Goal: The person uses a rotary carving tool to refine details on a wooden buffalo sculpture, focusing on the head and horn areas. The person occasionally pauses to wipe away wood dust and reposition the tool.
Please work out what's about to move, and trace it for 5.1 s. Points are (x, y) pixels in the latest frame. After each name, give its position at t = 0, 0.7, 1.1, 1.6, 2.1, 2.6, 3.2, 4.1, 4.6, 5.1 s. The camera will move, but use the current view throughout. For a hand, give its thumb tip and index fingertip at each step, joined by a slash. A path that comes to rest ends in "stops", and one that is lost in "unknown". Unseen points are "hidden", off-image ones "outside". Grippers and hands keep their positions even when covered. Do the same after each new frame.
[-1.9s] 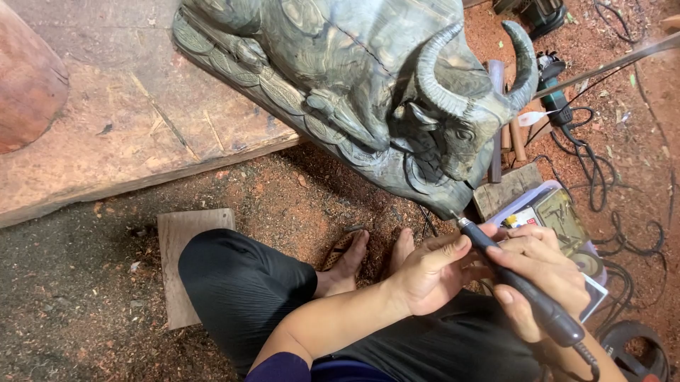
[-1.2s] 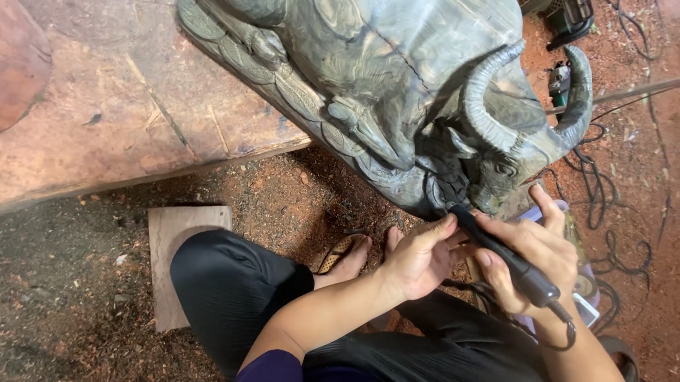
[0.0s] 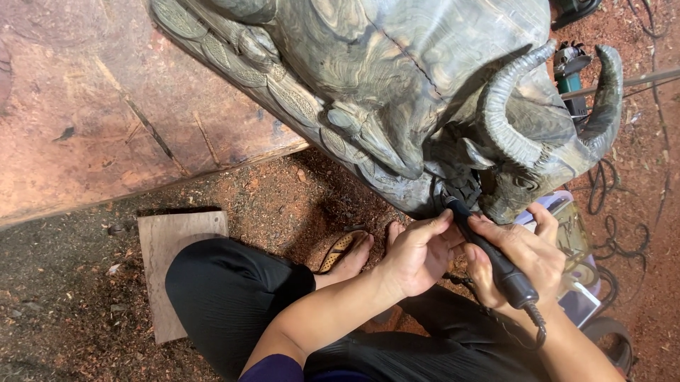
black rotary carving tool: (490, 253) (486, 252) (491, 255) (493, 258) (495, 259) (496, 260) (489, 256) (496, 260) (500, 263) (501, 264)
left hand: (449, 216)/(457, 214) (449, 216)/(459, 214) (450, 216)/(467, 216) (451, 218)/(464, 216) (451, 220)/(463, 218) (451, 219)/(472, 219) (450, 216)/(461, 215) (453, 218)/(476, 222) stops
right hand: (473, 246)/(471, 228) (473, 246)/(473, 228) (478, 247)/(477, 231) (480, 248)/(479, 234) (480, 249)/(480, 235) (479, 255)/(479, 237) (475, 247)/(476, 233) (480, 252)/(480, 238) (486, 255)/(483, 242) (486, 254)/(485, 242)

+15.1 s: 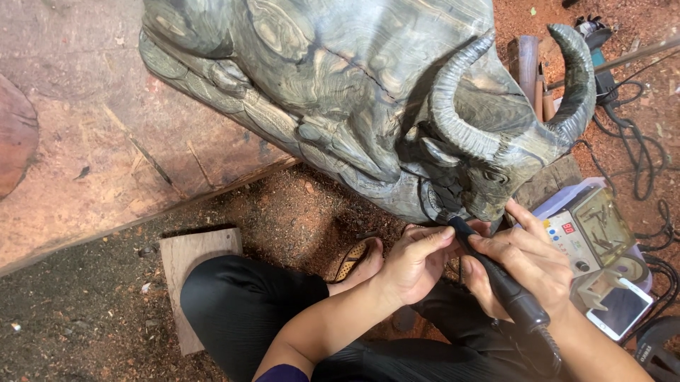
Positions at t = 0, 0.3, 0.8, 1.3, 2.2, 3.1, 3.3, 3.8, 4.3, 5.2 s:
black rotary carving tool: (497, 273) (501, 275) (501, 275) (500, 275) (500, 277) (504, 278) (504, 278) (505, 276) (507, 278) (585, 316)
left hand: (454, 232)/(475, 232) (454, 235)/(478, 228) (451, 233)/(477, 226) (452, 233)/(477, 227) (454, 233)/(471, 238) (456, 236)/(473, 244) (456, 236)/(471, 242) (456, 234)/(476, 235) (456, 237)/(472, 243) (500, 276)/(511, 275)
right hand: (467, 257)/(473, 249) (471, 261)/(475, 248) (471, 261)/(475, 250) (469, 260)/(474, 248) (470, 265)/(472, 249) (477, 266)/(475, 254) (476, 265)/(474, 250) (474, 264)/(475, 246) (476, 264)/(476, 248) (537, 294)/(526, 257)

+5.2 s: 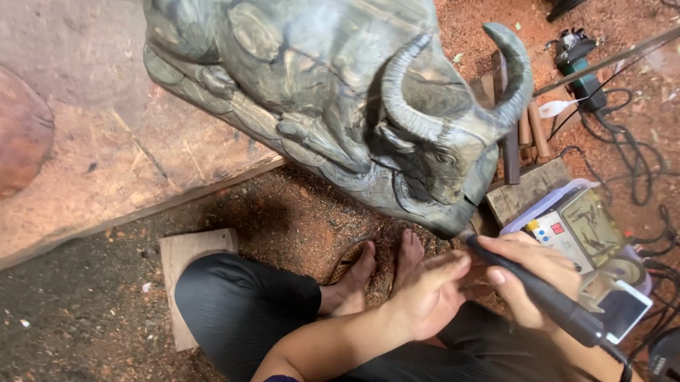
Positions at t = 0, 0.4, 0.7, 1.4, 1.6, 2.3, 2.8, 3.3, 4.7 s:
black rotary carving tool: (534, 289) (584, 281) (580, 258) (569, 272) (554, 257) (527, 225) (516, 222) (515, 225) (517, 230)
left hand: (467, 261)/(476, 260) (398, 243)/(400, 261) (409, 251)/(390, 249) (494, 252)/(514, 229) (490, 242)/(502, 231) (454, 218)/(468, 210) (447, 213)/(453, 214) stops
right hand: (492, 270)/(484, 238) (537, 243)/(538, 228) (546, 226)/(551, 198) (526, 242)/(516, 218) (491, 238)/(492, 221) (469, 206)/(465, 202) (455, 203)/(458, 203) stops

